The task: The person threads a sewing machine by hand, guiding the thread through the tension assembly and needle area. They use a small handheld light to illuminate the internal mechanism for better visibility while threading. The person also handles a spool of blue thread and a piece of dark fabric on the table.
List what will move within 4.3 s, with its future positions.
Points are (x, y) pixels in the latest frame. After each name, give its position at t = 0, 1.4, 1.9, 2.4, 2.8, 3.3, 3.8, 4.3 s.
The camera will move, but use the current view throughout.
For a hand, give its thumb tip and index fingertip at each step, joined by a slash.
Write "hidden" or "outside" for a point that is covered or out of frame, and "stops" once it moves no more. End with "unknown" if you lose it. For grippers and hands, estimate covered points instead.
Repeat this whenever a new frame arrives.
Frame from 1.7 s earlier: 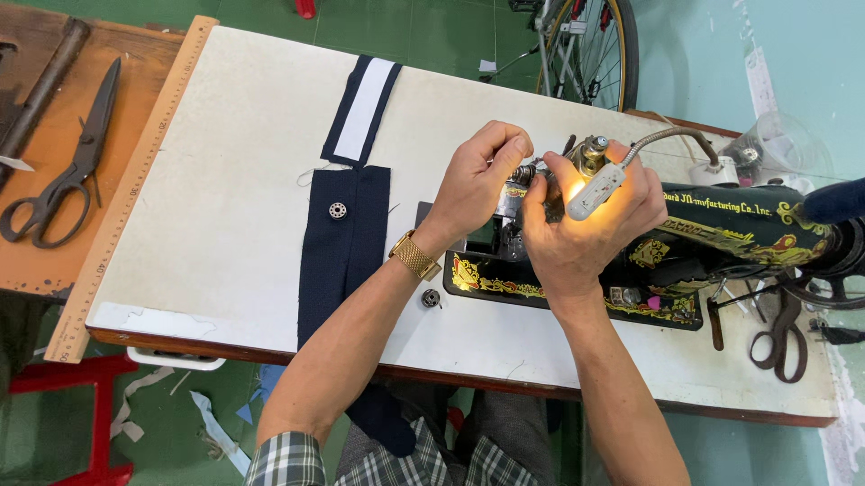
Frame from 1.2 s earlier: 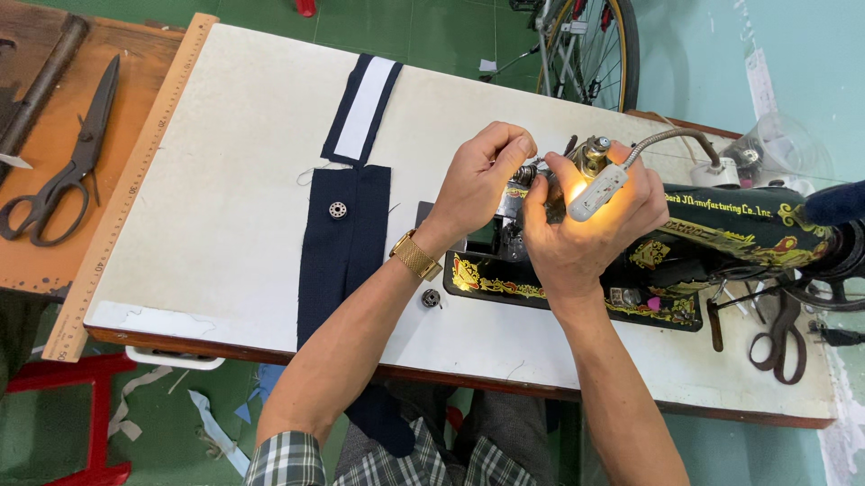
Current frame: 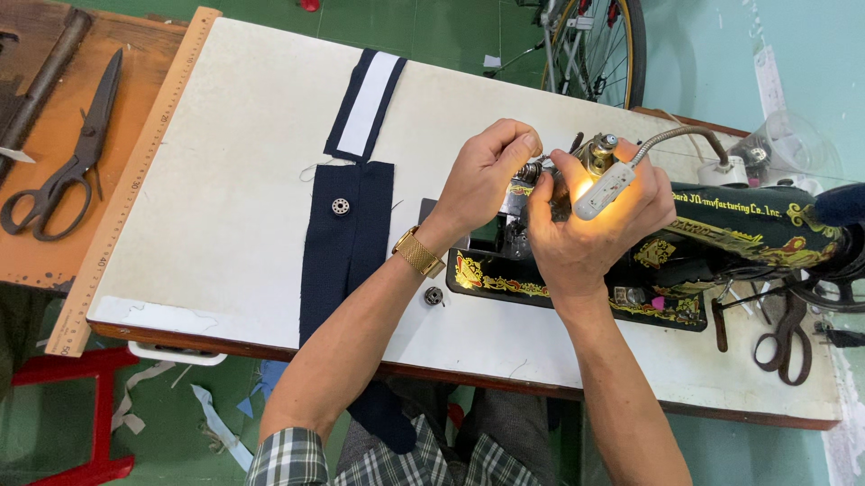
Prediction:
left hand: (531, 135)/(542, 151) (531, 136)/(542, 152) (539, 141)/(545, 157) (526, 138)/(535, 145) (530, 157)/(534, 167) (533, 164)/(539, 170) (526, 135)/(536, 142) (531, 134)/(540, 141)
right hand: (557, 172)/(561, 159) (556, 173)/(559, 159) (557, 174)/(560, 158) (555, 173)/(559, 160) (540, 165)/(551, 163) (547, 161)/(551, 181) (551, 178)/(557, 192) (567, 181)/(573, 198)

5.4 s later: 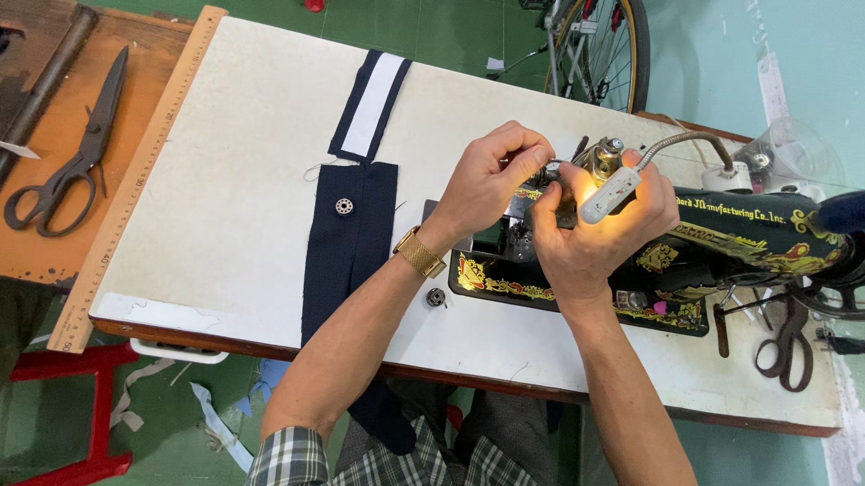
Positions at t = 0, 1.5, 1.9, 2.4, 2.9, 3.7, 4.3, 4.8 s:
left hand: (545, 148)/(553, 160) (533, 131)/(546, 144) (537, 132)/(550, 147) (534, 134)/(547, 148) (543, 140)/(552, 154) (534, 156)/(538, 171) (543, 161)/(549, 167) (529, 135)/(538, 145)
right hand: (567, 181)/(574, 179) (565, 177)/(570, 174) (564, 177)/(570, 173) (564, 177)/(570, 172) (564, 179)/(570, 171) (542, 170)/(558, 174) (553, 171)/(562, 188) (555, 183)/(561, 195)

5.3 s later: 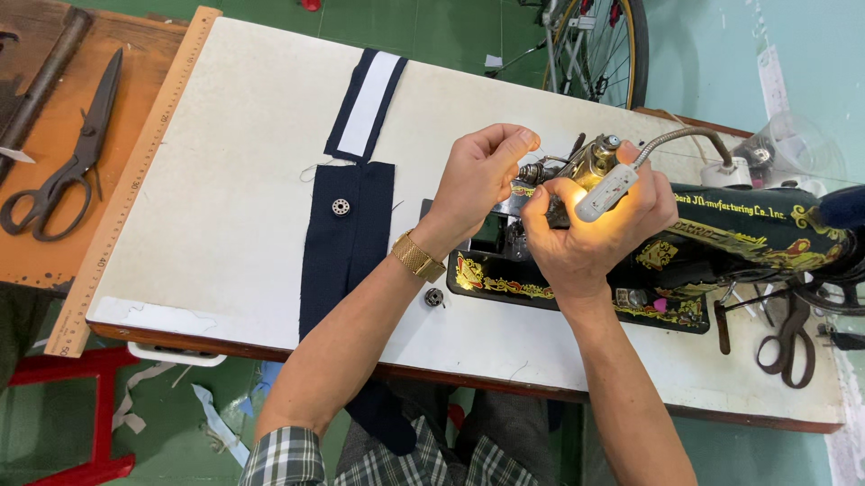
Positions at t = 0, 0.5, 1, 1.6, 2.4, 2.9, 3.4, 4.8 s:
dark metal scissors: (791, 329) (791, 329) (791, 329) (791, 329) (791, 329) (791, 329) (791, 329) (836, 354)
left hand: (529, 134)/(540, 144) (531, 135)/(541, 145) (534, 141)/(544, 153) (529, 137)/(539, 149) (535, 141)/(545, 151) (536, 141)/(545, 153) (529, 169)/(533, 182) (549, 295)/(553, 295)
right hand: (549, 184)/(556, 193) (551, 184)/(558, 193) (548, 184)/(557, 194) (548, 183)/(558, 192) (548, 183)/(557, 193) (549, 184)/(557, 195) (535, 195)/(559, 181) (821, 351)/(822, 333)

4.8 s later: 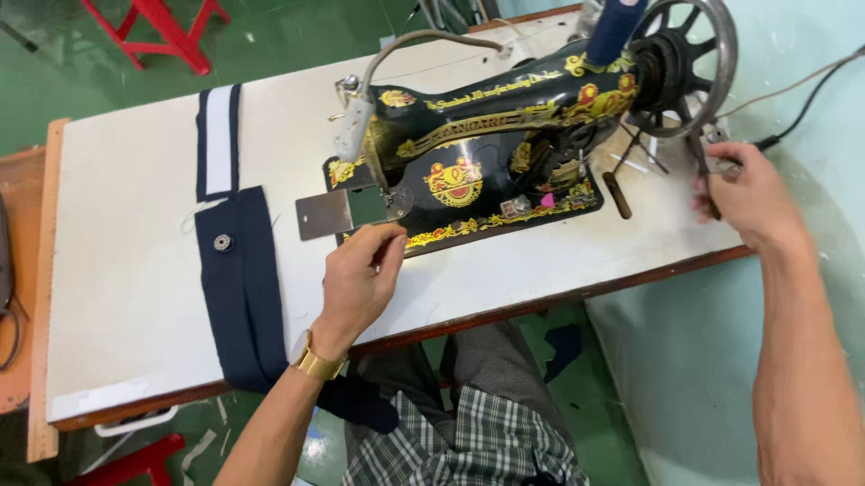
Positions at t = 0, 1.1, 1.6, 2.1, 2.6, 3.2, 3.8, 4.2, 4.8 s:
dark metal scissors: (705, 173) (506, 338) (706, 268) (677, 179) (671, 191) stops
left hand: (398, 240)/(405, 238) (418, 261)/(416, 263) (292, 137)/(301, 140) (292, 118)/(303, 115) (297, 125)/(304, 131) (299, 119)/(306, 119) (301, 121)/(314, 122) (304, 130)/(318, 120) (303, 166)/(300, 128)
right hand: (708, 175)/(706, 158) (536, 390)/(513, 351) (691, 326)/(718, 311) (664, 206)/(689, 207) (472, 205)/(470, 196) (339, 153)/(340, 135) (332, 125)/(320, 120) (330, 116)/(350, 113) (366, 181)/(378, 184)

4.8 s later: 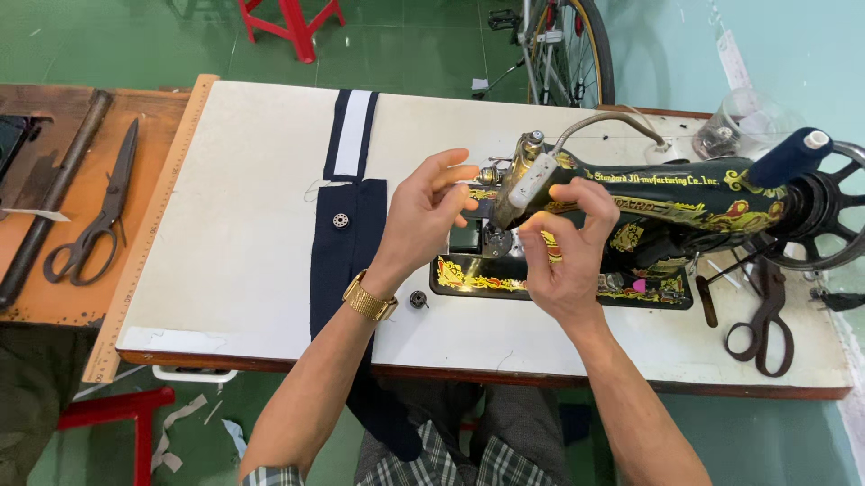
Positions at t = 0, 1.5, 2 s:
left hand: (458, 193)/(465, 158) (472, 204)/(465, 207) (474, 216)/(481, 217)
right hand: (521, 225)/(527, 231) (464, 197)/(449, 202) (440, 259)/(438, 288)

